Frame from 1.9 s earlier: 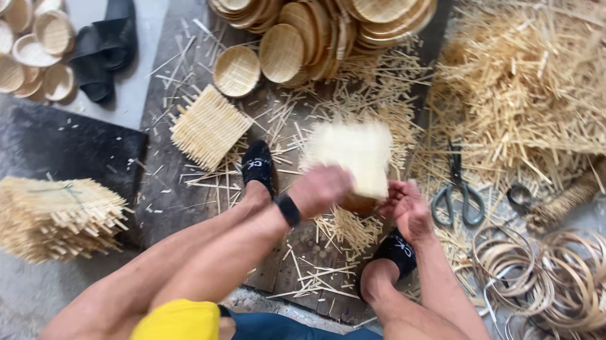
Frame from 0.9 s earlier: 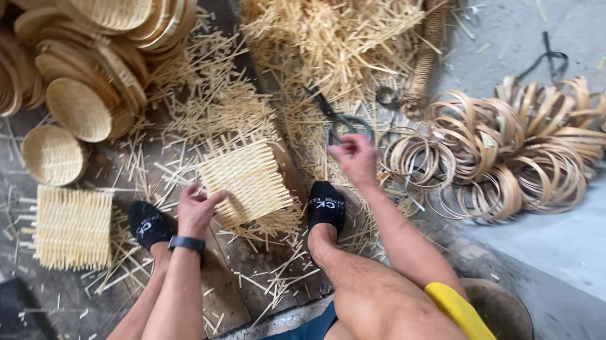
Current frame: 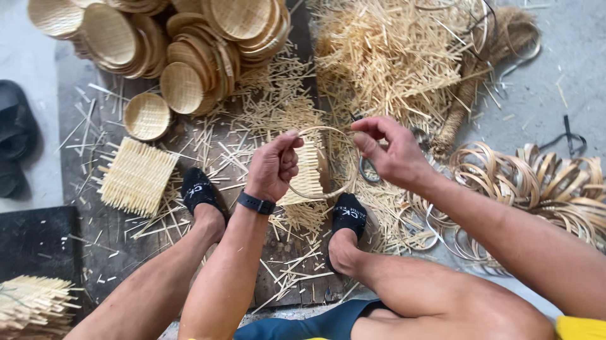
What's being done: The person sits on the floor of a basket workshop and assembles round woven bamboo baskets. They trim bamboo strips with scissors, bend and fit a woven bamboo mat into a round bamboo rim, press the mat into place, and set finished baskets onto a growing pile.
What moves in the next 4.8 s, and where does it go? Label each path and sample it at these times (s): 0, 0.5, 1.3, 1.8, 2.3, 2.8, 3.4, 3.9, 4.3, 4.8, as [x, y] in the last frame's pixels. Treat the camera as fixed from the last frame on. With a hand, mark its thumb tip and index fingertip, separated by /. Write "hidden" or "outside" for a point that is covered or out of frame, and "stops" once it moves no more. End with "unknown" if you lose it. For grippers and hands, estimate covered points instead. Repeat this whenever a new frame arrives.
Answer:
square woven bamboo mat: [301, 172] [301, 172] [301, 172] [301, 172] [301, 172] [291, 169] [295, 172] [299, 171] [299, 171] [309, 160]
thin bamboo rim ring: [320, 162] [296, 165] [292, 173] [293, 175] [296, 174] [298, 175] [299, 179] [298, 180] [302, 173] [308, 165]
left hand: [292, 132]/[297, 143] [277, 136]/[274, 143] [268, 170]/[267, 165] [270, 171]/[267, 168] [272, 172]/[268, 168] [294, 151]/[292, 146] [299, 147]/[294, 156] [298, 148]/[295, 154] [307, 191]/[311, 189] [325, 176]/[302, 143]
right hand: [355, 140]/[351, 139] [314, 129]/[326, 145] [313, 165]/[316, 160] [314, 167]/[315, 164] [318, 168]/[321, 164] [306, 189]/[309, 203] [313, 165]/[316, 170] [322, 143]/[327, 153] [408, 166]/[417, 159] [381, 181]/[392, 164]

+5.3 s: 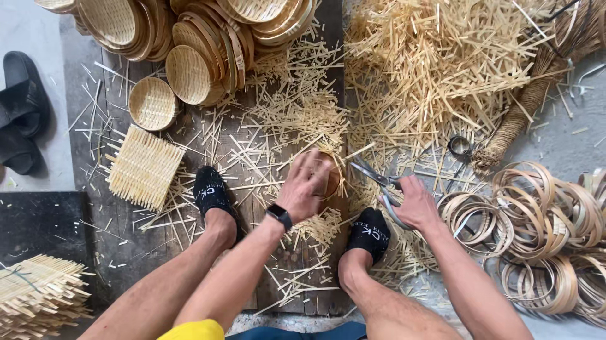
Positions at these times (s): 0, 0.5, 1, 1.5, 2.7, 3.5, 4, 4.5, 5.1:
square woven bamboo mat: [322, 173] [319, 172] [321, 179] [321, 175] [315, 178] [318, 177] [322, 180] [323, 184] [332, 186]
thin bamboo rim ring: [322, 174] [320, 173] [321, 181] [321, 178] [316, 178] [318, 177] [322, 180] [322, 185] [332, 186]
large grey-handled scissors: [386, 187] [373, 175] [367, 175] [365, 171] [375, 176] [373, 176] [365, 171] [368, 174] [409, 153]
round wooden mold with handle: [323, 176] [319, 174] [323, 184] [323, 180] [317, 179] [318, 179] [321, 182] [323, 187] [331, 197]
left hand: [320, 198]/[324, 160] [327, 192]/[321, 161] [317, 201]/[332, 173] [328, 196]/[319, 169] [329, 192]/[315, 167] [336, 194]/[327, 170] [328, 198]/[337, 184] [322, 210]/[336, 201] [327, 172]/[328, 163]
right hand: [377, 198]/[397, 182] [376, 179]/[394, 175] [386, 186]/[396, 172] [389, 173]/[395, 170] [375, 187]/[397, 173] [377, 184]/[395, 174] [381, 180]/[393, 170] [386, 179]/[395, 180] [348, 187]/[349, 181]

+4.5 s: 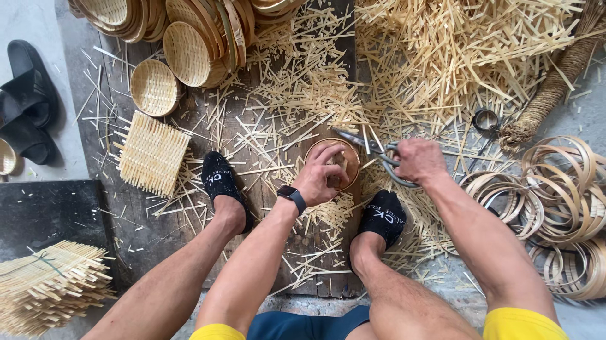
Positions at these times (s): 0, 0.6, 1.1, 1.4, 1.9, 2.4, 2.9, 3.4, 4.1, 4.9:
square woven bamboo mat: [332, 164] [342, 166] [338, 164] [336, 164] [347, 158] [330, 141] outside hidden hidden hidden
thin bamboo rim ring: [332, 164] [342, 166] [338, 164] [336, 164] [347, 158] [330, 141] outside hidden hidden hidden
square woven bamboo mat: [152, 154] [152, 154] [152, 154] [152, 154] [152, 154] [152, 154] [152, 154] [152, 154] [141, 145] [325, 163]
large grey-handled scissors: [381, 152] [428, 129] stops
round wooden mold with handle: [333, 166] [342, 176] [338, 162] [336, 164] [358, 164] [358, 156] [372, 157] [337, 148] [337, 149] hidden
left hand: [332, 191]/[346, 181] [337, 151]/[338, 142] [316, 169]/[322, 168] [321, 176]/[324, 173] [341, 159]/[336, 155] [315, 116]/[324, 128] outside [310, 144]/[306, 134] [107, 139]/[119, 146] [306, 162]/[289, 151]
right hand: [400, 157]/[410, 158] [360, 166]/[360, 160] [356, 174]/[358, 175] [351, 174]/[356, 178] [351, 165]/[348, 162] [366, 150]/[357, 157] [390, 153]/[365, 159] [352, 151]/[347, 148] [372, 162]/[367, 166] [352, 163]/[356, 161]

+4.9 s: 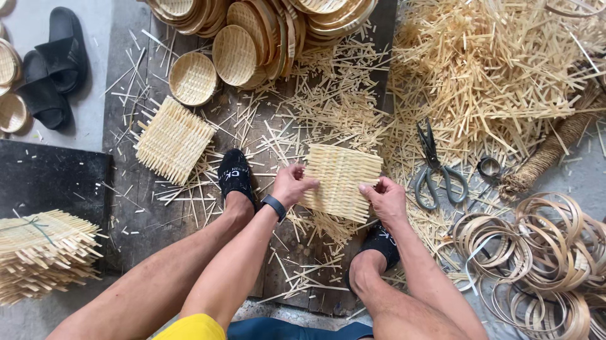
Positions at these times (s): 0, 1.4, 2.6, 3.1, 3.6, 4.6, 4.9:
thin bamboo rim ring: hidden hidden [418, 275] [376, 208] [358, 201] [342, 184] [341, 185]
left hand: [319, 178]/[304, 166] [292, 174]/[267, 154] [398, 168]/[411, 226] [363, 150]/[379, 175] [349, 153]/[331, 172] [321, 170]/[318, 165] [320, 170]/[317, 166]
right hand: [360, 187]/[364, 187] [468, 280]/[481, 274] [404, 237]/[411, 229] [380, 177]/[386, 171] [387, 158]/[401, 187] [369, 182]/[372, 178] [368, 183]/[370, 179]

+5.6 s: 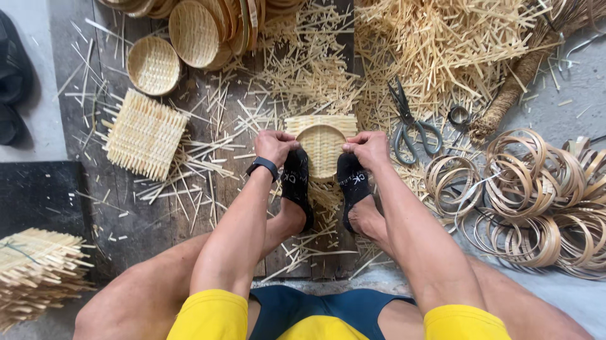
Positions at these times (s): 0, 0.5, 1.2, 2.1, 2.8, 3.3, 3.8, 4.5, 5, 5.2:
square woven bamboo mat: [321, 146] [327, 146] [328, 140] [339, 145] [348, 133] [347, 134] [354, 137] [352, 139] stops
thin bamboo rim ring: [321, 152] [326, 156] [325, 154] [327, 146] [333, 143] [334, 143] [339, 146] [337, 148] stops
large grey-handled scissors: [410, 124] [410, 124] [410, 124] [417, 123] [428, 155] [386, 158] [387, 147] [380, 144] [392, 146] [380, 145]
left hand: [299, 142]/[293, 136] [333, 123]/[333, 120] [333, 119]/[327, 123] [328, 169]/[322, 149] [342, 163]/[330, 123] [350, 158]/[338, 129] [341, 160]/[331, 126] [350, 162]/[351, 136] [338, 165]/[349, 142] [339, 168]/[354, 150]
right hand: [344, 145]/[349, 139] [318, 173]/[316, 186] [342, 136]/[344, 145] [406, 148]/[423, 131] [395, 166]/[391, 174] [383, 173]/[405, 163] [396, 156]/[409, 152] [395, 154]/[406, 149] [385, 160]/[410, 144] [386, 158]/[399, 146]

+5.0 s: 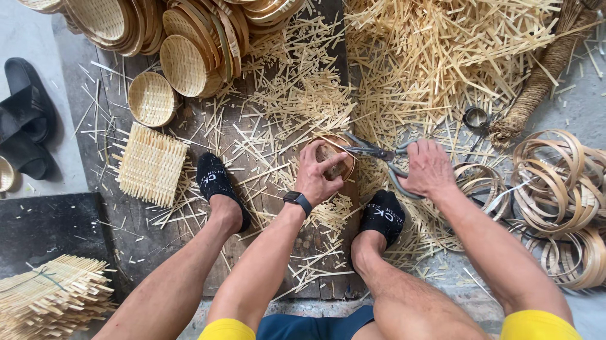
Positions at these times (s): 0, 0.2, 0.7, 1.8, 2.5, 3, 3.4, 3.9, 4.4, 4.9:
square woven bamboo mat: [329, 159] [329, 163] [323, 161] [324, 162] [329, 165] [339, 168] [335, 169] [328, 164] [338, 161] [254, 37]
thin bamboo rim ring: [329, 159] [329, 163] [323, 161] [324, 162] [329, 165] [339, 168] [335, 169] [328, 164] [338, 161] [254, 37]
large grey-handled scissors: [388, 158] [378, 156] [378, 157] [377, 152] [385, 150] [415, 137] stops
round wooden mold with handle: [329, 160] [330, 164] [324, 163] [325, 163] [329, 168] [337, 178] [334, 166] [332, 166] [342, 171] [374, 166]
left hand: [336, 179]/[344, 156] [336, 182]/[350, 163] [333, 174]/[327, 145] [333, 180]/[337, 157] [331, 189]/[339, 159] [328, 156]/[328, 149] [311, 164]/[317, 165] [316, 168]/[317, 163] [336, 142]/[339, 145] [242, 53]/[259, 58]
right hand: [385, 170]/[411, 152] [389, 167]/[401, 153] [397, 161]/[403, 156] [387, 168]/[403, 147] [396, 159]/[411, 160] [356, 168]/[358, 161] [357, 170]/[356, 176] [353, 166]/[353, 171] [342, 161]/[342, 166] [391, 161]/[380, 153]

